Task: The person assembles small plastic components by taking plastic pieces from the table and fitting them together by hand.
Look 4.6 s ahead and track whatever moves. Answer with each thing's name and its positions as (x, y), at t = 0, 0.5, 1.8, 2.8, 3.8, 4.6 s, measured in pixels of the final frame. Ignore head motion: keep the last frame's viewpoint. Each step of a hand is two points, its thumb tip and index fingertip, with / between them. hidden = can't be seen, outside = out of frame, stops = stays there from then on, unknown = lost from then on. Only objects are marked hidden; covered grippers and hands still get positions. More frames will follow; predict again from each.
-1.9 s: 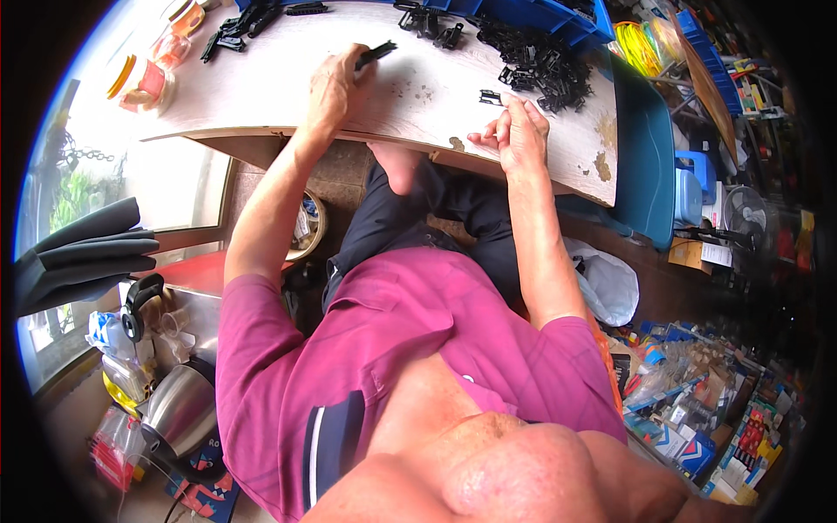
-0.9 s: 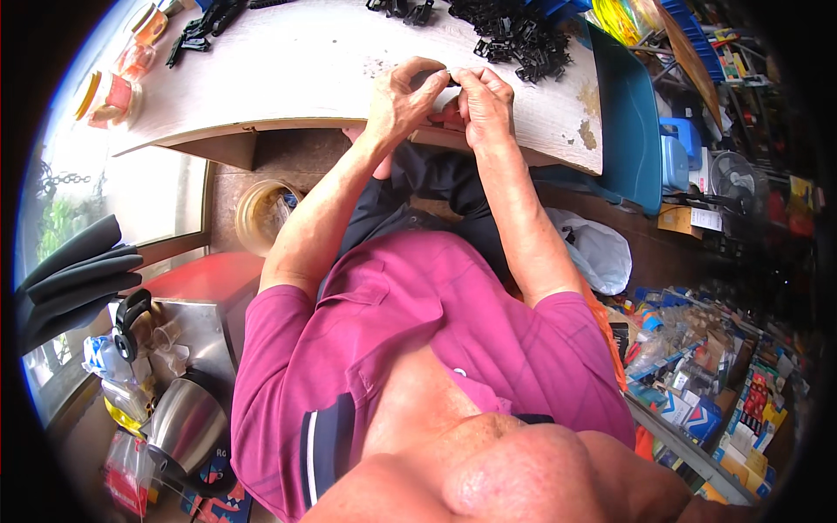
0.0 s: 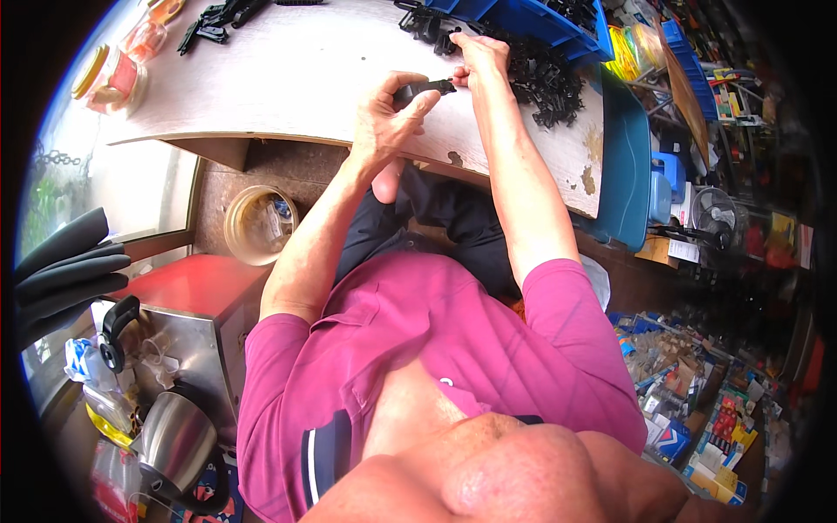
long black plastic body: (421, 89) (406, 72) (442, 82) (449, 100) (486, 119) hidden
black plastic cover piece: hidden hidden (450, 116) (469, 103) (501, 124) hidden
left hand: (435, 97)/(427, 87) (416, 82)/(407, 67) (448, 92)/(443, 75) (449, 111)/(452, 91) (482, 100)/(481, 104) (508, 106)/(506, 101)
right hand: (452, 34)/(461, 44) (467, 47)/(471, 53) (450, 104)/(447, 114) (482, 90)/(474, 104) (515, 115)/(499, 127) (540, 108)/(512, 119)

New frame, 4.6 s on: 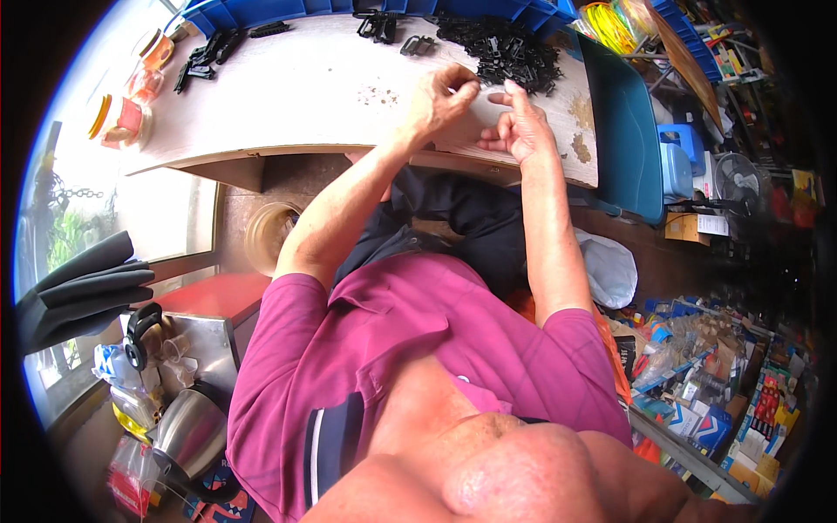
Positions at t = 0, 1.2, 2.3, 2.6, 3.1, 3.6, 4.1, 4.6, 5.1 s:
small black plastic clip: hidden (467, 94) (459, 85) (449, 82) (444, 91) (451, 93) (451, 80) (438, 94) hidden
long black plastic body: (268, 29) (268, 29) (268, 29) (268, 29) (281, 28) (300, 41) (377, 77) (424, 97) (409, 98)
left hand: (475, 86)/(475, 83) (462, 90)/(468, 90) (457, 71)/(454, 82) (444, 65)/(444, 82) (294, 27)/(277, 24) (300, 44)/(292, 34) (386, 83)/(381, 68) (424, 109)/(427, 87) (412, 93)/(414, 91)
right hand: (509, 82)/(490, 100) (460, 97)/(463, 114) (468, 82)/(465, 88) (462, 78)/(459, 85) (460, 87)/(462, 97) (468, 87)/(466, 95) (469, 77)/(468, 86) (450, 88)/(452, 96) (437, 87)/(443, 92)

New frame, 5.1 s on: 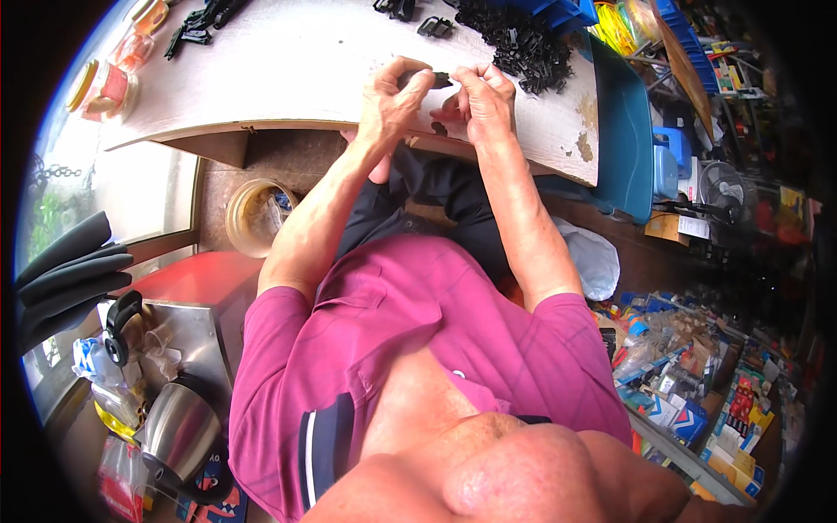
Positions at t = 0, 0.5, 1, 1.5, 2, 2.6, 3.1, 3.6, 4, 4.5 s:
long black plastic body: (426, 80) (395, 62) (394, 61) (389, 57) (402, 65) (406, 72) (409, 72) (408, 73) (407, 71) (424, 85)
black plastic cover piece: (439, 27) (438, 30) (437, 35) (446, 37) (422, 58) (424, 66) (425, 66) (424, 70) (423, 72) (439, 88)
left hand: (430, 75)/(430, 73) (409, 69)/(396, 55) (405, 70)/(394, 56) (402, 62)/(390, 52) (410, 75)/(403, 61) (412, 80)/(406, 64) (413, 81)/(408, 65) (414, 78)/(409, 65) (407, 62)/(406, 70) (424, 77)/(425, 84)
right hand: (455, 71)/(460, 77) (439, 22)/(446, 16) (436, 24)/(442, 25) (463, 26)/(464, 29) (434, 51)/(439, 49) (438, 57)/(444, 54) (439, 58)/(446, 56) (435, 62)/(442, 61) (427, 64)/(427, 81) (448, 77)/(440, 89)

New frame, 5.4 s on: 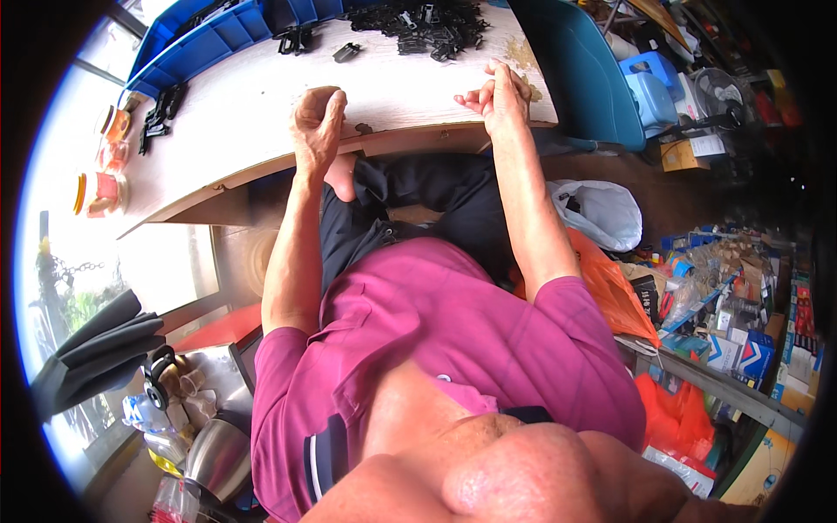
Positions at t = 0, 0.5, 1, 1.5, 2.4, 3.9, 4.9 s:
small black plastic clip: hidden hidden hidden hidden hidden (408, 77) (391, 79)
bunch of long black plastic bodies: (161, 114) (161, 114) (161, 114) (166, 108) (212, 97) (195, 117) (195, 117)
left hand: (340, 95)/(340, 94) (344, 126)/(343, 123) (183, 137)/(154, 139) (180, 108)/(162, 98) (219, 108)/(210, 95) (396, 76)/(399, 70) (245, 71)/(247, 65)
right hand: (495, 65)/(485, 70) (485, 71)/(485, 80) (485, 70)/(487, 80) (482, 71)/(483, 79) (416, 50)/(425, 44) (406, 63)/(410, 65) (401, 69)/(406, 76)

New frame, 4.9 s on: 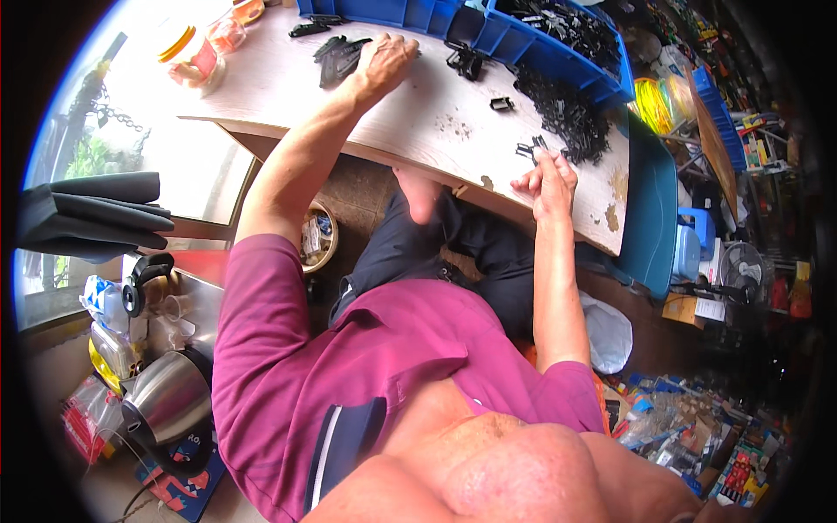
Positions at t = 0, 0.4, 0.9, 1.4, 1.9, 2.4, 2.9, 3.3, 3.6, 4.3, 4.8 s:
black plastic cover piece: (502, 105) (502, 105) (502, 105) (502, 105) (502, 105) (502, 105) (499, 103) (503, 106) (496, 115) (490, 141) (501, 128)
long black plastic body: (408, 51) (437, 93) (498, 148) (498, 144) (500, 153) (471, 129) (464, 123) (453, 106) (474, 107) (480, 119) (485, 132)
left hand: (406, 53)/(408, 48) (448, 99)/(444, 88) (498, 158)/(498, 144) (490, 153)/(496, 138) (495, 159)/(500, 143) (472, 125)/(472, 124) (472, 133)/(466, 117) (459, 111)/(455, 101) (478, 113)/(475, 107) (483, 127)/(478, 114) (487, 142)/(486, 132)
right hand: (539, 150)/(538, 158) (542, 153)/(541, 163) (527, 145)/(526, 153) (528, 145)/(527, 157) (519, 149)/(519, 159) (511, 130)/(516, 133) (494, 110)/(505, 97) (497, 115)/(503, 121) (490, 115)/(495, 127) (500, 129)/(493, 140) (519, 120)/(512, 132)

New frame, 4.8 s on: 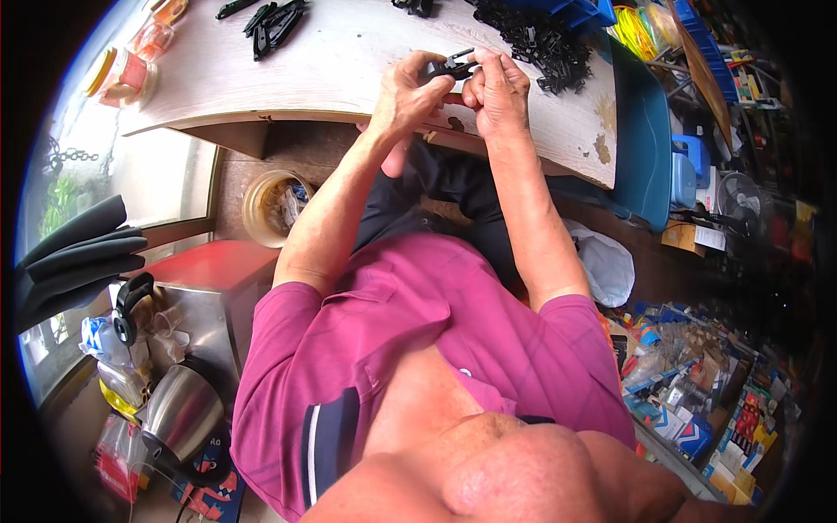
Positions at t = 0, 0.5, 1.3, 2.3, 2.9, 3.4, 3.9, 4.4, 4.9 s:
small black plastic clip: (515, 99) (515, 99) (515, 99) (515, 90) (512, 92) (510, 94) (504, 93) (505, 95) (491, 82)
long black plastic body: hidden hidden hidden hidden hidden hidden (297, 23) (341, 37) (471, 82)
left hand: (449, 79)/(447, 69) (454, 87)/(448, 71) (443, 71)/(443, 74) (513, 95)/(510, 91) (530, 98)/(521, 102) (489, 86)/(480, 75) (291, 26)/(282, 24) (337, 47)/(328, 36) (468, 94)/(469, 78)
right hand: (483, 51)/(476, 65) (484, 59)/(477, 71) (469, 70)/(467, 89) (633, 126)/(615, 126) (532, 92)/(521, 102) (524, 89)/(520, 99) (518, 90)/(517, 100) (521, 93)/(518, 102) (506, 74)/(506, 83)

